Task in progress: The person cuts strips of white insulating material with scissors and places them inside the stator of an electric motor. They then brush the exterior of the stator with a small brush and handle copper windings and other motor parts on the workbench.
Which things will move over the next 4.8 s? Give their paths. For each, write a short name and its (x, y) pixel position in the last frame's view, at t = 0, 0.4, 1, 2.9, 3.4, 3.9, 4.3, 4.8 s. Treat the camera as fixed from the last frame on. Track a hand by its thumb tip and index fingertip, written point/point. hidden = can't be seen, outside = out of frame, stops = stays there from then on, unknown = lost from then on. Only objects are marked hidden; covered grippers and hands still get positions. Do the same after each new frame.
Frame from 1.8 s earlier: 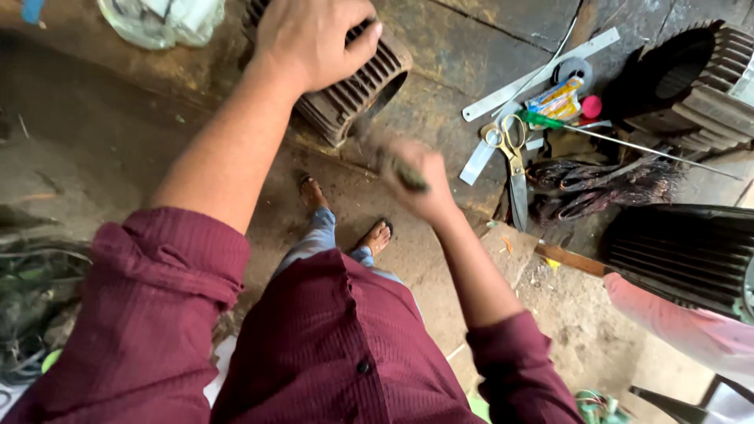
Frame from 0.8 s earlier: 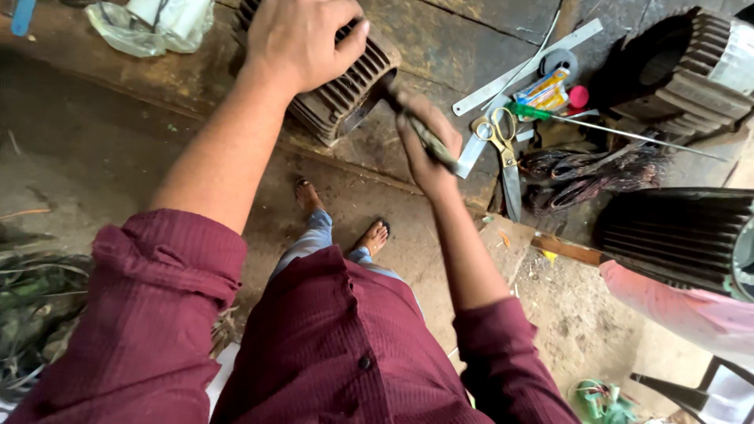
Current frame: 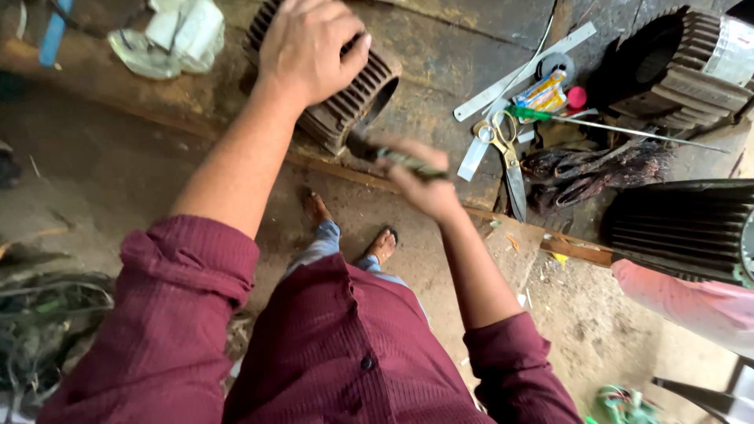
rusty finned motor stator: (330, 77) (330, 79) (329, 81) (352, 51) (303, 59) (308, 60) (314, 61) (318, 66)
small worn brush: (395, 157) (402, 132) (412, 152) (440, 291) (441, 240) (361, 145) (376, 160) (373, 150)
left hand: (363, 38)/(353, 34) (366, 37)/(355, 32) (367, 40)/(353, 33) outside outside unknown
right hand: (390, 158)/(385, 136) (391, 125)/(395, 106) (397, 146)/(400, 123) (444, 297)/(457, 284) (434, 242)/(443, 229) (358, 153)/(354, 125) (358, 159)/(355, 139) (356, 162)/(357, 140)

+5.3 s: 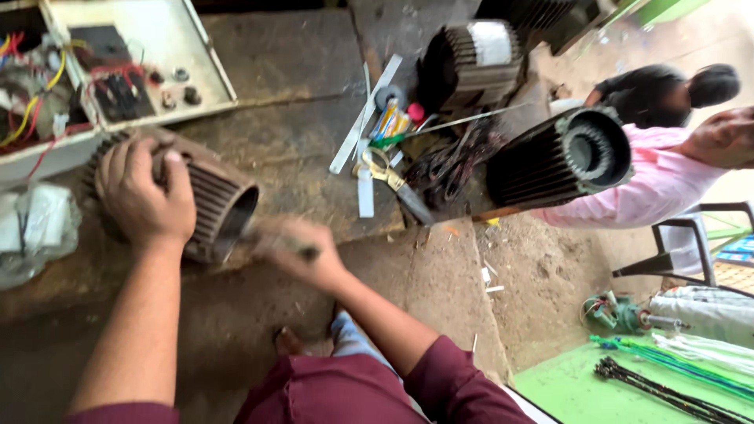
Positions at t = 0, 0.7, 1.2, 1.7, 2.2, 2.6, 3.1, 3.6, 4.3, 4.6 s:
rusty finned motor stator: (183, 192) (173, 192) (165, 193) (166, 193) (168, 195) (172, 194) (172, 194) (176, 195) (180, 197) (181, 198)
small worn brush: (280, 244) (267, 231) (264, 237) (278, 228) (298, 233) (280, 228) (287, 223) (289, 214) (267, 255) (262, 266)
right hand: (268, 252)/(258, 233) (274, 228)/(268, 218) (267, 244)/(251, 228) (270, 239)/(265, 225) (290, 234)/(292, 219) (267, 252)/(258, 235) (268, 250)/(262, 237) (278, 235)/(272, 225) (269, 255)/(262, 247) (274, 268)/(260, 253)

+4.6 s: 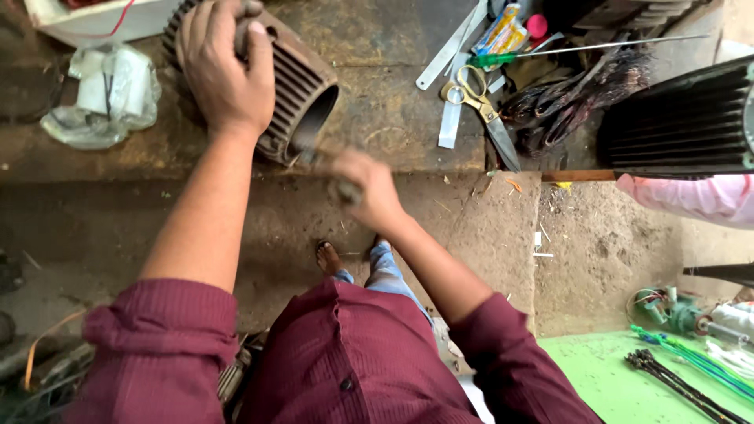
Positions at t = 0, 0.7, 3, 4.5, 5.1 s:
small worn brush: (330, 174) (336, 193) (400, 192) (519, 40) (516, 17)
white insulating strip: (451, 119) (451, 119) (451, 119) (451, 119) (429, 129)
right hand: (342, 179)/(330, 161) (361, 212)/(347, 198) (401, 199)/(401, 186) (534, 64)/(518, 58) (441, 172)/(441, 157)

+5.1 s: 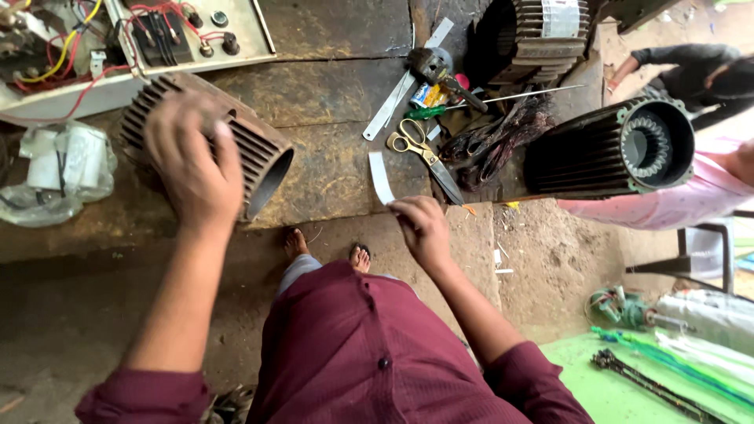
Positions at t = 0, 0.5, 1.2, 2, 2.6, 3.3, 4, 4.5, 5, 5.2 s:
white insulating strip: (381, 178) (362, 221) (342, 221) (394, 216) (489, 197) (324, 143) (334, 147) stops
brass-handled scissors: (426, 154) (426, 154) (429, 155) (412, 199) (590, 269) (432, 173) (402, 194) (402, 182) (406, 187) (397, 168)
left hand: (227, 131)/(213, 112) (352, 205)/(366, 199) (359, 190)/(362, 177) (382, 192)/(380, 187) (478, 204)/(488, 187) (396, 137)/(393, 138) (364, 185)/(375, 161) (365, 188)/(374, 162) (369, 181)/(376, 163) (373, 180)/(381, 167)
right hand: (396, 214)/(393, 201) (371, 207)/(384, 183) (422, 166)/(425, 140) (404, 201)/(407, 185) (566, 211)/(586, 216) (419, 174)/(436, 173) (378, 167)/(386, 162) (374, 168)/(381, 163) (378, 168)/(381, 160) (384, 157)/(384, 152)

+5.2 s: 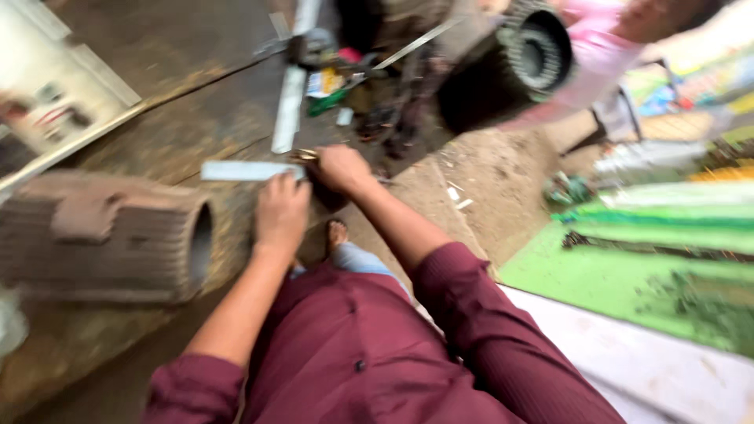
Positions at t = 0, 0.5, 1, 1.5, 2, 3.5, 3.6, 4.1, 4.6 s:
white insulating strip: (251, 171) (256, 142) (280, 239) (233, 237) (276, 241) (391, 200) (373, 201) (253, 159) (303, 65)
brass-handled scissors: (324, 161) (330, 156) (333, 149) (333, 149) (333, 149) (332, 153) (344, 152) (374, 203) (382, 191)
left hand: (305, 188)/(307, 171) (276, 173)/(279, 164) (261, 244)/(256, 236) (222, 288)/(218, 276) (174, 323)/(170, 315) (364, 209)/(348, 192) (337, 210)/(324, 196) (304, 201)/(295, 187) (338, 150)/(308, 116)
right hand: (305, 159)/(304, 153) (318, 155)/(325, 123) (298, 253)/(279, 225) (234, 246)/(225, 230) (202, 240)/(196, 225) (346, 170)/(345, 144) (354, 165)/(353, 142) (408, 222)/(390, 213) (404, 239)/(398, 231)

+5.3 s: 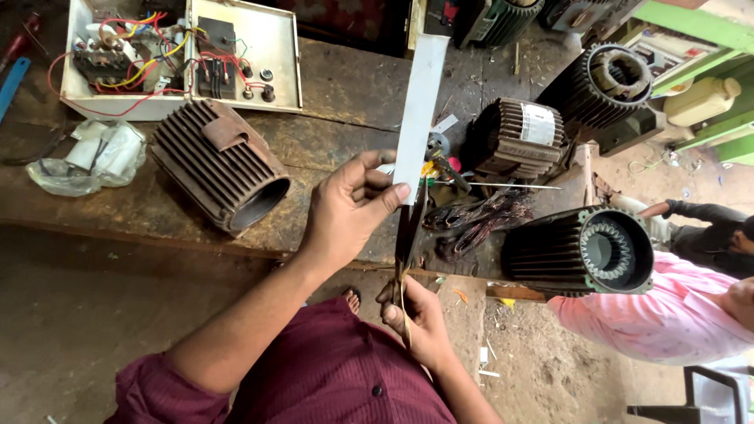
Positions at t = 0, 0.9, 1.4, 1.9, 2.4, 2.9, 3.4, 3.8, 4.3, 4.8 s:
white insulating strip: (419, 118) (413, 122) (429, 125) (430, 128) (426, 126) (428, 133) (426, 132) (431, 138) (443, 145) (451, 168)
brass-handled scissors: (401, 269) (405, 269) (403, 272) (403, 274) (405, 274) (404, 277) (405, 279) (405, 283) (410, 284) (418, 279)
left hand: (401, 190)/(396, 160) (400, 194)/(398, 167) (413, 200)/(407, 146) (412, 202)/(407, 149) (413, 201)/(407, 150) (413, 201)/(406, 147) (412, 205)/(405, 174) (413, 209)/(408, 181) (422, 224)/(414, 226) (426, 241)/(422, 224)
right hand: (385, 312)/(384, 302) (389, 311)/(385, 302) (383, 311)/(386, 306) (383, 315)/(386, 309) (380, 313)/(392, 316) (382, 317)/(392, 321) (379, 316)/(393, 321) (382, 320)/(394, 324) (388, 317)/(396, 320) (396, 311)/(401, 316)

